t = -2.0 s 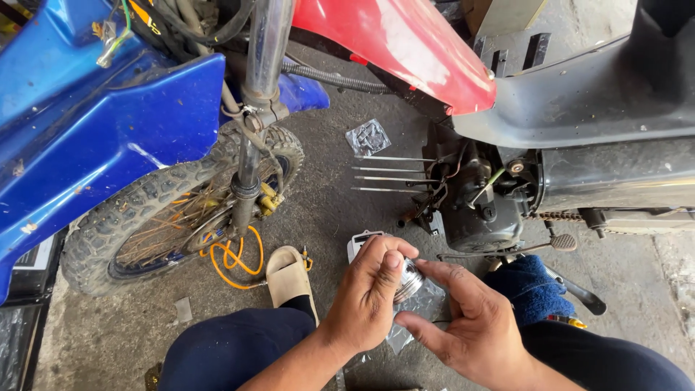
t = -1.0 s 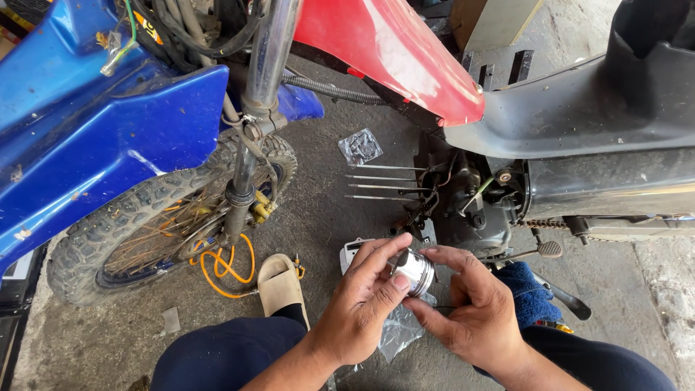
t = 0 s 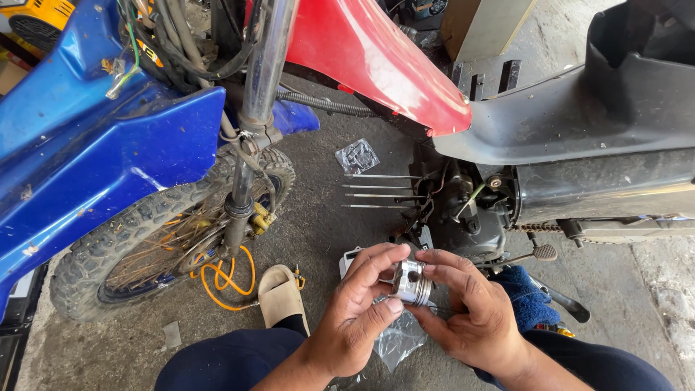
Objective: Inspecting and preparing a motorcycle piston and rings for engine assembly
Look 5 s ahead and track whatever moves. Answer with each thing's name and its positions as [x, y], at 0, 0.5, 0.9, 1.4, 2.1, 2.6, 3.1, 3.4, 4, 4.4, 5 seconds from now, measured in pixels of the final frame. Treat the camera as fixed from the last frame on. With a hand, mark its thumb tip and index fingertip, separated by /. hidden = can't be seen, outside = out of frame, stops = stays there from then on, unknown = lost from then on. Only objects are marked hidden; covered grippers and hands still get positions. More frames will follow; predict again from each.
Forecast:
silver piston: [412, 282] [405, 280] [393, 284] [390, 269] [388, 281] [384, 292] [371, 287] [369, 296] [367, 294] [373, 292] [376, 286]
thin dark piston ring: hidden hidden hidden [474, 321] [472, 308] [444, 299] [415, 290] [419, 287] [415, 291] [393, 312] [393, 309]
left hand: [396, 303]/[409, 253] [394, 288]/[406, 251] [384, 266]/[399, 256] [372, 268]/[390, 238] [361, 284]/[389, 243] [353, 287]/[392, 250] [343, 276]/[365, 264] [345, 279]/[357, 286] [342, 286]/[359, 283] [356, 294]/[360, 283] [376, 302]/[365, 278]
right hand: [413, 311]/[428, 270] [410, 313]/[425, 272] [402, 333]/[413, 257] [471, 305]/[446, 304] [457, 278]/[448, 273] [448, 282]/[434, 273] [433, 293]/[417, 272] [455, 279]/[442, 278] [427, 333]/[422, 319] [392, 345]/[388, 329] [385, 343]/[394, 332]

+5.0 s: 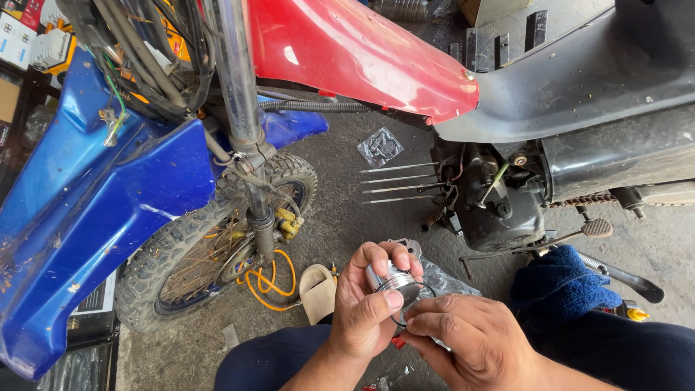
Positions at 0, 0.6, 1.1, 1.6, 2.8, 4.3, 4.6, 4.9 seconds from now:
silver piston: [393, 283] [391, 281] [390, 274] [400, 272] [397, 276] [422, 302] stops
thin dark piston ring: [414, 305] [426, 284] [435, 267] [432, 275] [418, 281] [442, 306] stops
left hand: [395, 300]/[381, 276] [384, 281]/[376, 263] [382, 286]/[378, 259] [415, 292]/[389, 259] [382, 279]/[395, 255] [431, 331]/[432, 282] [428, 328]/[426, 279] [431, 332]/[426, 282]
right hand: [409, 340]/[415, 329] [423, 326]/[416, 311] [464, 266]/[467, 256] [458, 265]/[457, 256] [439, 277]/[433, 283] [453, 291]/[449, 293] stops

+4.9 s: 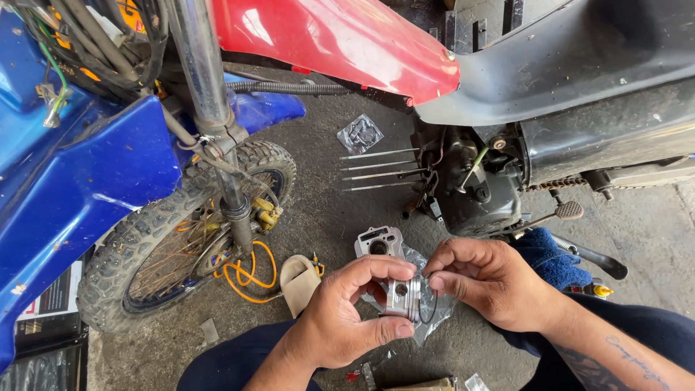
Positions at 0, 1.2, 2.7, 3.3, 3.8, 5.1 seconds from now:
silver piston: [403, 298] [403, 289] [398, 285] [385, 271] [388, 270] [405, 279]
thin dark piston ring: [427, 301] [428, 289] [408, 287] [397, 272] [400, 270] [411, 283]
left hand: [411, 332]/[406, 280] [405, 309]/[413, 264] [393, 302]/[406, 259] [387, 297]/[390, 248] [386, 294]/[390, 246] [400, 309]/[410, 244]
right hand: [437, 285]/[432, 285] [436, 277]/[430, 278] [416, 276]/[420, 272] [410, 298]/[412, 294] [410, 292]/[416, 291] [426, 306]/[423, 304]

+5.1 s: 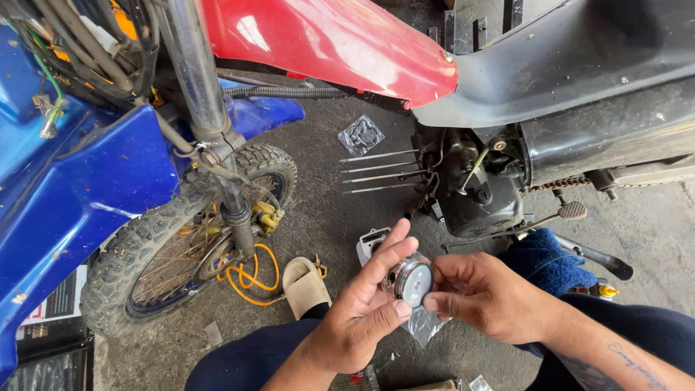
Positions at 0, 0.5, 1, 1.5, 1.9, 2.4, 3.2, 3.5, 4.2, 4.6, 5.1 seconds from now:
silver piston: [408, 281] [407, 285] [407, 278] [407, 281] [419, 308] [415, 297] [409, 306] [397, 283] [400, 278] [408, 268] [412, 276]
thin dark piston ring: [415, 285] [412, 287] [411, 279] [411, 282] [421, 309] [417, 299] [412, 308] [403, 284] [405, 279] [422, 269] [426, 278]
left hand: [405, 312]/[414, 246] [395, 308]/[415, 248] [399, 304]/[414, 249] [399, 303]/[413, 250] [404, 322]/[435, 276] [394, 315]/[428, 262] [427, 310]/[423, 267] [413, 290]/[396, 248] [406, 292]/[398, 244] [388, 301]/[394, 236] [403, 309]/[401, 255]
right hand: [430, 308]/[427, 306] [429, 307]/[435, 316] [430, 307]/[429, 305] [430, 302]/[434, 313] [440, 276]/[441, 295] [440, 287]/[440, 292] [431, 287]/[428, 285] [414, 317]/[413, 258] [402, 314]/[413, 260] [421, 299]/[423, 253] [426, 309]/[423, 258]

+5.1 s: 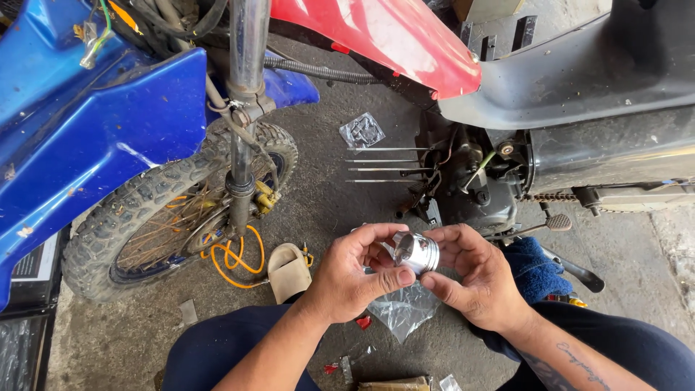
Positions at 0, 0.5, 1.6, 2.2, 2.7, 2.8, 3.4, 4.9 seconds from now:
silver piston: [416, 253] [393, 266] hidden [416, 290] [458, 266] [461, 271] [461, 300] [469, 250]
left hand: [409, 279]/[407, 233] [402, 285]/[392, 240] unknown
right hand: [426, 286]/[426, 239] [436, 281]/[426, 228] outside/[263, 389] [401, 321]/[414, 261] [439, 295]/[471, 237] [437, 303]/[474, 242] [429, 332]/[466, 275] [461, 273]/[463, 222]

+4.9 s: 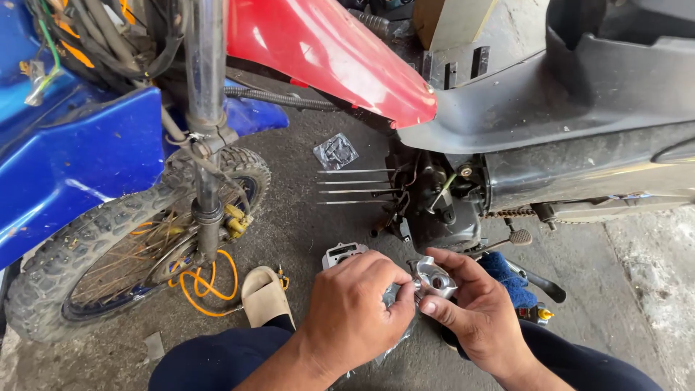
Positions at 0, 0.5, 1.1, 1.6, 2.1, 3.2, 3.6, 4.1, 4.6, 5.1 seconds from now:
silver piston: [432, 282] [415, 295] [417, 285] [405, 283] [385, 300] [364, 304] stops
small wire circlip: hidden hidden [403, 263] [380, 261] hidden [394, 298] [382, 306] [379, 308] [380, 307] [383, 301]
left hand: [405, 288]/[400, 286] [403, 272]/[398, 271] [393, 262]/[395, 264] [370, 261]/[373, 261] [365, 259]/[375, 258] [363, 266]/[373, 261] [369, 274]/[377, 261] [370, 273]/[374, 274] stops
right hand: [425, 307]/[426, 254] [429, 267]/[402, 281] [437, 258]/[400, 260] [421, 304]/[402, 252] [375, 339]/[382, 278] [400, 313]/[401, 305] [393, 316]/[387, 310] [390, 320]/[382, 311] [385, 320]/[386, 310] [389, 313]/[389, 312]

